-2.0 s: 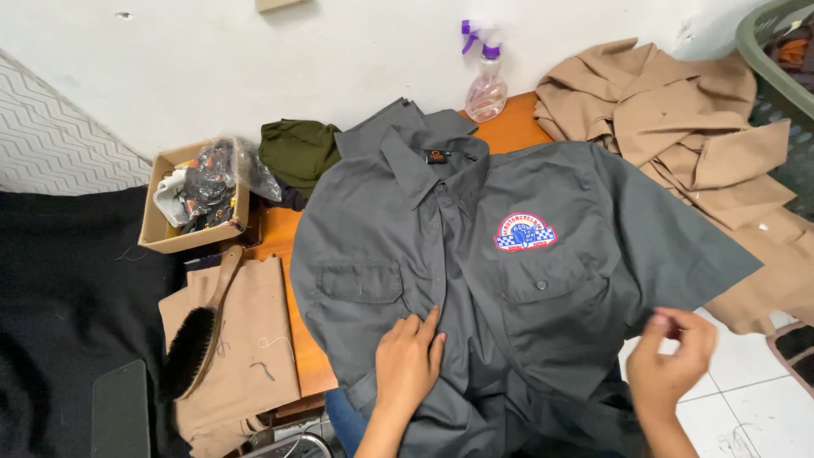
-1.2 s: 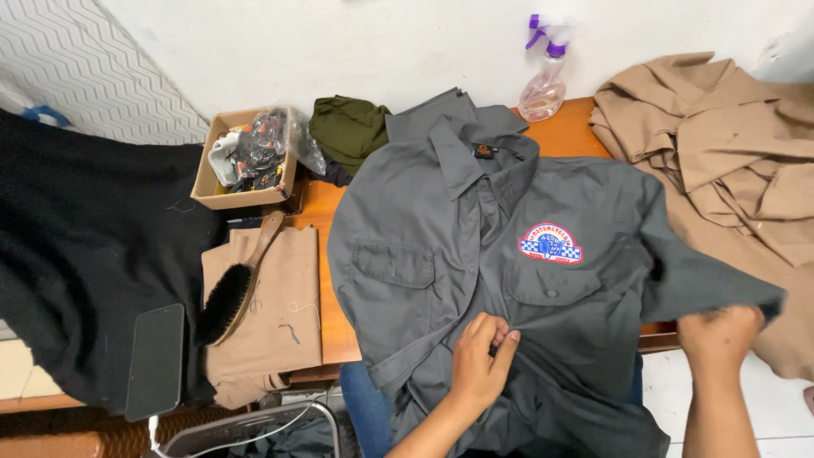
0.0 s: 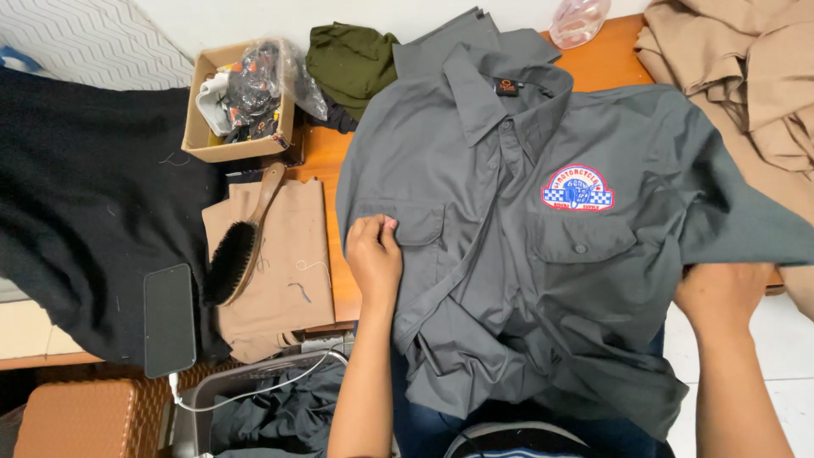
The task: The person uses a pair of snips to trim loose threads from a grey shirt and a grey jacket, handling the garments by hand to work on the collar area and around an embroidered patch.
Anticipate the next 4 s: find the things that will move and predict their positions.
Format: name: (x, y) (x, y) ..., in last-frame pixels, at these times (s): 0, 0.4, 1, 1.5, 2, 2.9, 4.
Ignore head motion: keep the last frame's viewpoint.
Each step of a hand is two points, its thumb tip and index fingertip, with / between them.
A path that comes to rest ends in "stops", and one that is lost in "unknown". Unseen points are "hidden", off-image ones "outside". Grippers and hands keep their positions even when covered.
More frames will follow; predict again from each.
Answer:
grey shirt with embroidered patch: (514, 244) (515, 242) (513, 251) (516, 252) (529, 253) (517, 256) (513, 261)
black thread snips: hidden (722, 285) (788, 335) (762, 346) (734, 359) (438, 236) (461, 229)
left hand: (389, 222)/(388, 225) (405, 224)/(404, 229) (547, 321)/(553, 319) (289, 379)/(356, 378) (400, 237)/(384, 219) (396, 233)/(396, 237) (346, 238)/(363, 248)
right hand: (678, 246)/(686, 258) (702, 276)/(733, 270) (779, 351)/(760, 360) (754, 329)/(741, 338) (753, 320)/(733, 316) (429, 239)/(420, 221) (435, 224)/(428, 210)

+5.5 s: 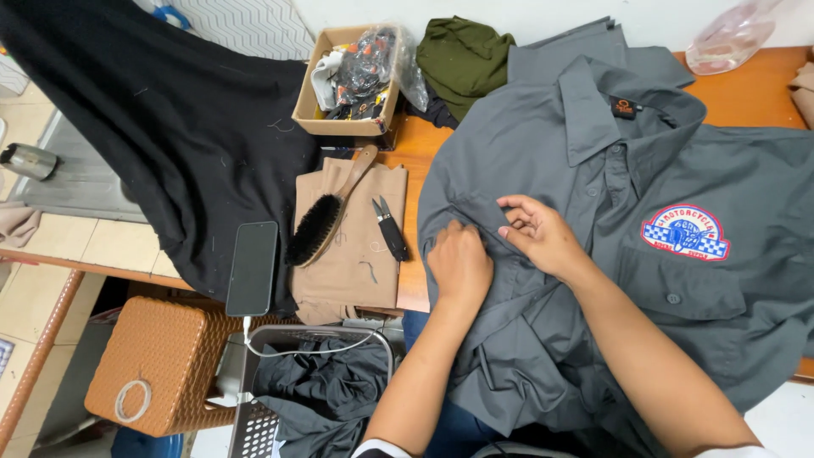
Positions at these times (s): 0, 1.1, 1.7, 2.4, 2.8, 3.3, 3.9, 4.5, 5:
right hand: (503, 232)/(498, 201) (487, 243)/(491, 233) (489, 242)/(489, 228) (489, 236)/(493, 232) (487, 241)/(479, 244) (484, 250)/(494, 240) (481, 246)/(490, 227) (480, 241)/(488, 228) (482, 246)/(487, 240)

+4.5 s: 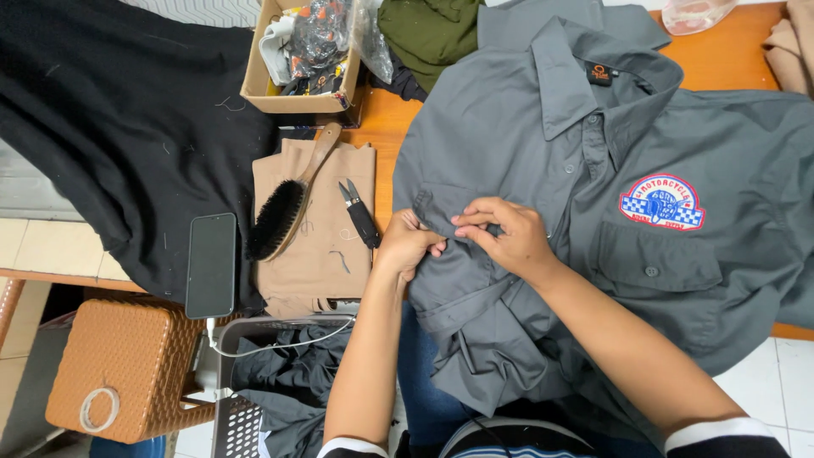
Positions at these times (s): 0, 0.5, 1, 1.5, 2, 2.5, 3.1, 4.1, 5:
left hand: (444, 239)/(446, 228) (446, 240)/(444, 231) (445, 233)/(444, 225) (441, 238)/(441, 233) (443, 239)/(442, 233) (444, 239)/(445, 234) (462, 230)/(455, 231) (445, 216)/(434, 199) (460, 209)/(452, 225)

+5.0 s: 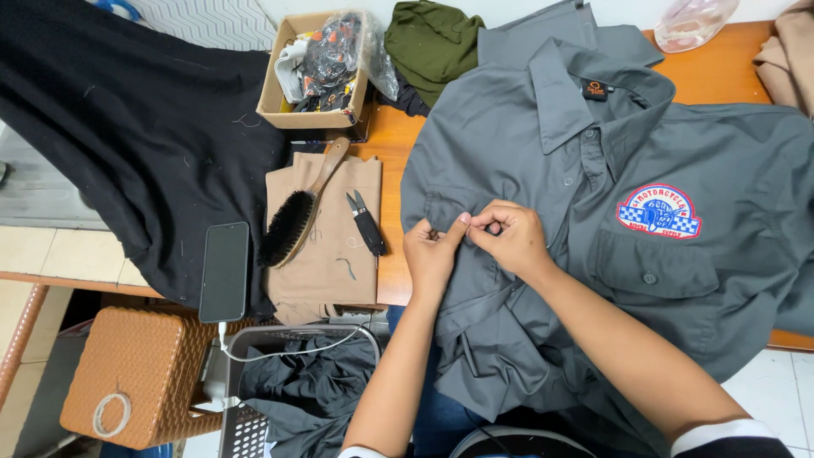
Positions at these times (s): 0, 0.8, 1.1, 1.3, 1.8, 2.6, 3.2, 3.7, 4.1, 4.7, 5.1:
grey shirt with embroidered patch: (574, 257) (574, 257) (573, 258) (573, 261) (573, 260) (571, 258) (572, 259) (606, 281) (623, 291) (658, 300) (679, 292)
left hand: (461, 218)/(453, 233) (457, 217)/(448, 229) (456, 212)/(451, 226) (457, 203)/(454, 213) (450, 211)/(447, 216) (451, 213)/(444, 219) (410, 215)/(426, 214) (419, 227)/(398, 215) (463, 266)/(430, 228) (463, 237)/(470, 225) (504, 277)/(498, 247)
right hand: (470, 229)/(470, 222) (469, 228)/(471, 222) (466, 226)/(470, 217) (466, 225)/(468, 218) (470, 226)/(467, 219) (465, 227)/(470, 225) (506, 217)/(475, 196) (515, 260)/(510, 224) (539, 261)/(554, 212) (587, 275)/(572, 228) (646, 281)/(622, 225)

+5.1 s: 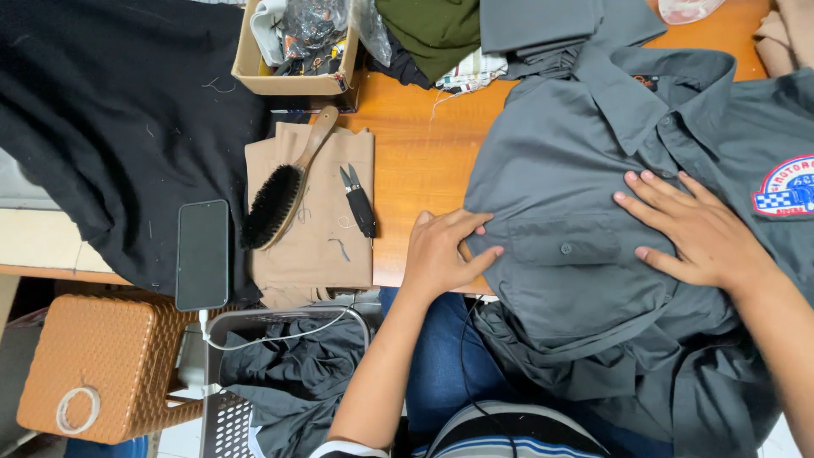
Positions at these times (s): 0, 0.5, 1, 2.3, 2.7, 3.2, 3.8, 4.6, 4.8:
grey shirt with embroidered patch: (674, 261) (678, 257) (675, 254) (673, 239) (670, 238) (672, 243) (671, 249) (686, 250) (689, 243)
black thread snips: (357, 201) (357, 201) (357, 201) (357, 201) (357, 201) (357, 201) (357, 201) (564, 220) (574, 233)
left hand: (501, 249)/(494, 218) (502, 258)/(494, 221) (506, 254)/(505, 238) (504, 238)/(506, 229) (505, 231)/(499, 238) (495, 231)/(495, 240) (495, 234)/(492, 238) (497, 224)/(498, 231) (511, 236)/(516, 228)
right hand: (638, 251)/(618, 195) (541, 296)/(528, 265) (538, 291)/(531, 267) (544, 277)/(539, 257) (544, 274)/(536, 250) (546, 275)/(539, 246) (478, 227)/(473, 205) (544, 218)/(536, 196) (550, 223)/(539, 209)

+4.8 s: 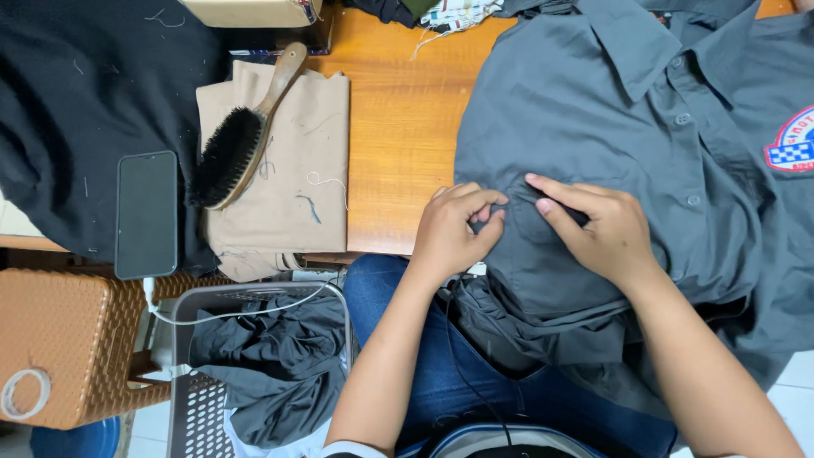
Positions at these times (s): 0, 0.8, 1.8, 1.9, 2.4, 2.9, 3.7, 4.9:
grey shirt with embroidered patch: (697, 223) (701, 216) (712, 215) (713, 216) (712, 215) (713, 219) (709, 216) (705, 218)
black thread snips: (568, 212) (567, 224) (570, 215) (570, 215) (567, 214) (590, 235) (551, 222) (547, 220)
left hand: (499, 216)/(505, 207) (507, 205)/(505, 204) (513, 212)/(517, 205) (513, 208)/(520, 206) (514, 206)/(513, 200) (512, 209)/(505, 208) (514, 208)/(507, 209) (506, 200)/(506, 200)
right hand: (543, 201)/(531, 185) (523, 242)/(535, 195) (553, 208)/(546, 201) (555, 206)/(546, 198) (555, 212)/(549, 194) (566, 217)/(551, 190) (547, 215)/(544, 211) (535, 211)/(531, 208)

